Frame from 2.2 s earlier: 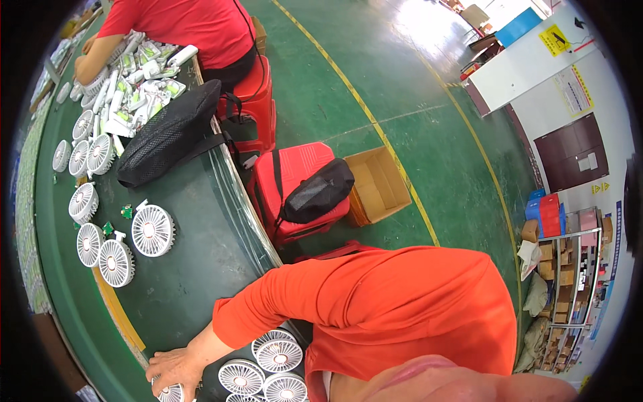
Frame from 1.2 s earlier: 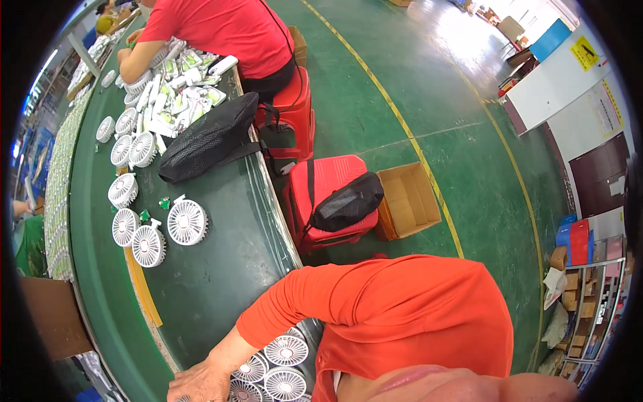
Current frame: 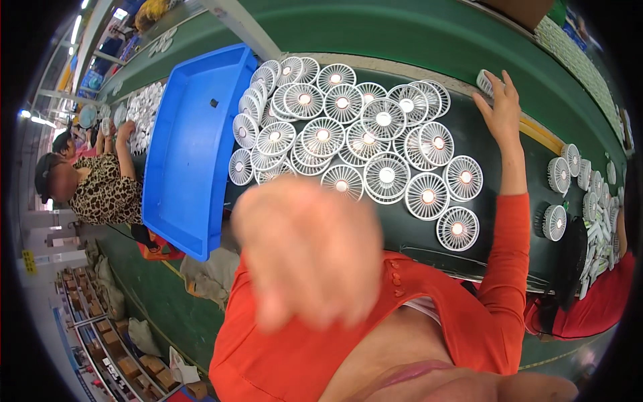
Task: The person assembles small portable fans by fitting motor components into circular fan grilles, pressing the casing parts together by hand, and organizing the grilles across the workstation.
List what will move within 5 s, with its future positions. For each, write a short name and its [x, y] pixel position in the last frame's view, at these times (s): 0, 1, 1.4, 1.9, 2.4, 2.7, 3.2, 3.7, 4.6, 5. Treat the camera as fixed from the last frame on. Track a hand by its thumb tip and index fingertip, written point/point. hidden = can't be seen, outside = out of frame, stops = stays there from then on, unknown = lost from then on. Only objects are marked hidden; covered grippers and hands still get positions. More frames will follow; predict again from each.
white fan head: [486, 82] [504, 94] stops
round white fan grille: hidden hidden hidden hidden hidden hidden hidden hidden [498, 106] [536, 175]
left hand: [262, 318]/[299, 321] [290, 183]/[277, 160] [324, 169]/[311, 143] [330, 178]/[318, 156] [393, 237]/[403, 232] [392, 235]/[400, 230] [387, 233]/[398, 231] [438, 121]/[451, 100] [442, 254]/[455, 254] [437, 254]/[447, 256]
right hand: [477, 92]/[487, 74] [428, 185]/[424, 154] [428, 182]/[426, 151] [423, 181]/[426, 151] [424, 180]/[428, 152] [423, 180]/[427, 152] [416, 177]/[423, 148] [418, 184]/[428, 153] [487, 108]/[503, 98] [519, 173]/[543, 166]

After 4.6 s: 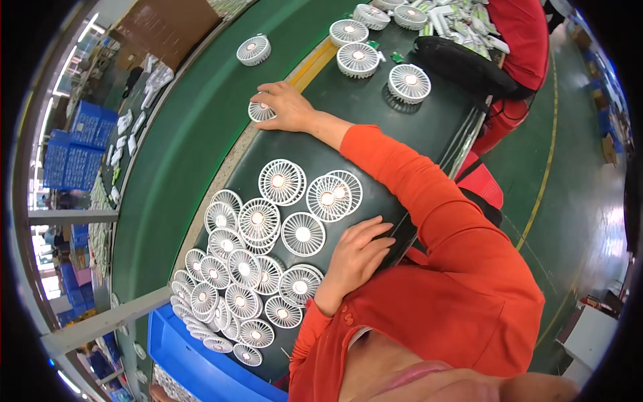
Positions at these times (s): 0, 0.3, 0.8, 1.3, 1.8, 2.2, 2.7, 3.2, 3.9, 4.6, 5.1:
round white fan grille: [263, 109] [340, 95] [389, 44] [379, 102] [373, 99] [374, 95] [374, 91] [374, 87] [328, 98] [264, 172] [265, 171]
left hand: [380, 250]/[385, 238] [382, 248]/[388, 239] [382, 247]/[387, 238] [380, 247]/[385, 239] [379, 242]/[384, 236] [371, 238]/[377, 231] [393, 261]/[399, 255] outside/[469, 395] outside outside outside
right hand: [262, 123]/[256, 99] [332, 117]/[331, 84] [374, 55]/[382, 33] [367, 118]/[368, 92] [365, 110]/[368, 85] [359, 105]/[362, 83] [363, 106]/[365, 83] [367, 98]/[368, 74] [331, 110]/[320, 88] [269, 184]/[250, 167] [271, 184]/[251, 167]

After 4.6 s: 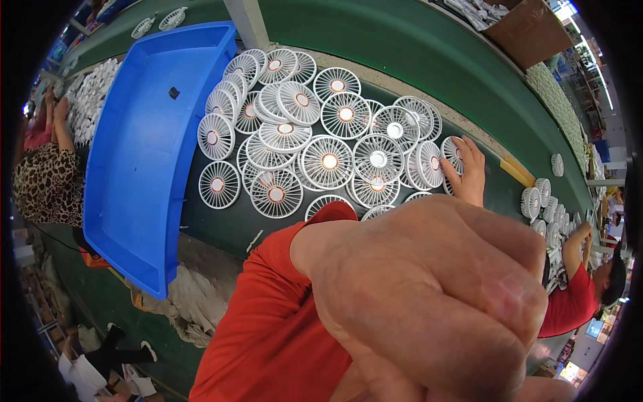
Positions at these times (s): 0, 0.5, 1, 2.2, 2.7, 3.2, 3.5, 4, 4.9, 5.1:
left hand: [371, 393]/[482, 362] [383, 401]/[493, 357] outside/[503, 347] [460, 399]/[522, 321] [500, 378]/[529, 306] [513, 376]/[526, 310] [507, 387]/[503, 363] [511, 381]/[492, 374] [519, 369]/[498, 355] [518, 366]/[503, 356]

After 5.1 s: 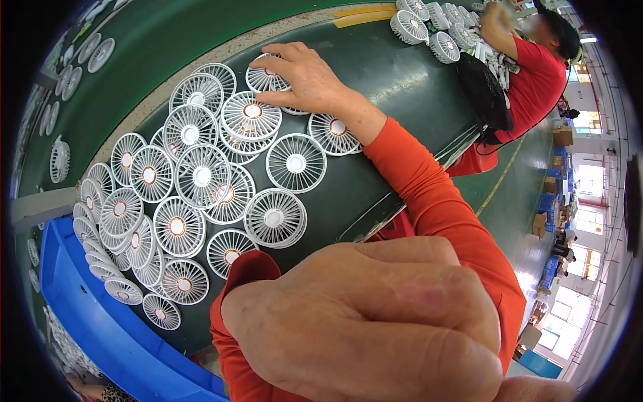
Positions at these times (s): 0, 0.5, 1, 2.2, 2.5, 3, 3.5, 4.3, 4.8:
round white fan grille: [269, 76] [274, 74] [270, 73] [185, 91] [180, 110] [185, 98] outside stops
white fan motor housing: [59, 161] [59, 161] [59, 161] [200, 89] [181, 110] [176, 105] outside stops
round white fan grille: hidden [108, 13] [108, 13] [108, 13] [108, 13] [108, 13] [108, 13] [183, 21] [257, 38]
round white fan grille: hidden [74, 47] [74, 47] [74, 47] [74, 47] [74, 47] [74, 47] [150, 18] [197, 53]
left hand: outside/[472, 362] [430, 327]/[387, 274] [171, 57]/[172, 41] [164, 82]/[185, 64] [168, 99]/[188, 78] [206, 101]/[182, 85] [258, 123]/[250, 111] [264, 120]/[251, 113] [259, 126]/[249, 107]
right hand: [261, 97]/[254, 65] [261, 100]/[255, 67] [265, 97]/[258, 66] [209, 123]/[177, 67] [201, 137]/[174, 81] [211, 88]/[192, 61] outside [214, 3]/[210, 2] [271, 38]/[274, 34]

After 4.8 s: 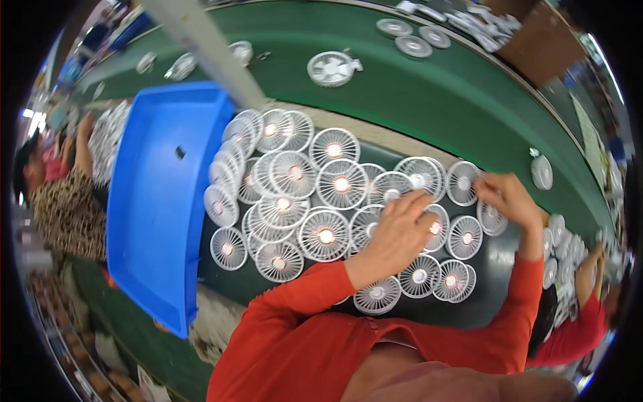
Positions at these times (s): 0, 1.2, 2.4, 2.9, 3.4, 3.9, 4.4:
white fan motor housing: [332, 68] [332, 68] [443, 116] [437, 175] [408, 202] [399, 171] [567, 226]
white fan motor housing: [239, 53] [239, 53] [239, 53] [239, 53] [239, 53] [239, 53] [342, 64]
round white fan grille: [491, 215] [493, 230] hidden hidden hidden hidden hidden
round white fan grille: [464, 183] [465, 211] hidden hidden hidden hidden hidden
round white fan grille: [434, 36] [475, 199] hidden hidden hidden hidden hidden
round white fan grille: [394, 27] [394, 27] [503, 174] [465, 176] [419, 202] [410, 171] [567, 226]
left hand: [427, 236]/[435, 220] [426, 235]/[433, 218] [414, 111]/[414, 97] [419, 149]/[420, 140] [406, 142]/[433, 144] [407, 169]/[387, 123] [378, 66]/[386, 44]
right hand: [480, 190]/[483, 187] [494, 196]/[493, 198] [520, 160]/[498, 128] [467, 156]/[470, 124] [399, 218]/[424, 134] [420, 164]/[402, 127] [446, 165]/[452, 136]

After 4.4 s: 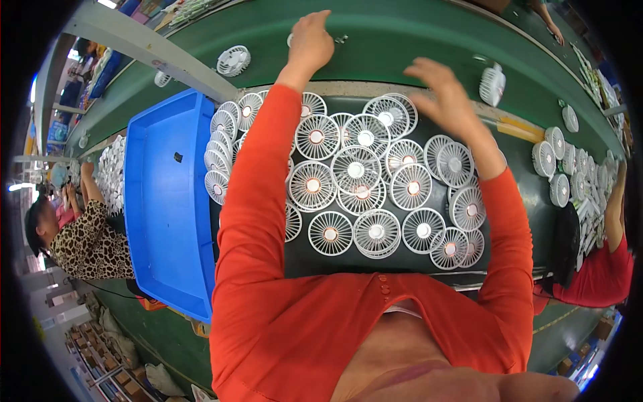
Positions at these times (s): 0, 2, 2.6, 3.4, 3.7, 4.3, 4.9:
white fan motor housing: [295, 40] [344, 110] [377, 88] [512, 89] stops
white fan motor housing: [233, 60] [233, 60] [233, 60] [342, 53] [369, 87] [360, 97] [450, 58]
round white fan grille: [386, 118] [361, 103] [382, 88] [513, 88] stops
round white fan grille: hidden hidden [394, 122] [399, 95] [401, 80] [370, 99] [451, 57]
left hand: [326, 32]/[326, 11] [336, 99]/[344, 82] [369, 75]/[355, 56] [323, 44]/[314, 44] [342, 60]/[360, 56] [328, 85]/[336, 70] [321, 44]/[307, 19]
right hand: [414, 98]/[410, 70] [361, 127]/[358, 78] [376, 68]/[370, 52] [394, 109]/[391, 86] [398, 73]/[402, 52] [356, 117]/[363, 69] [432, 68]/[446, 44]

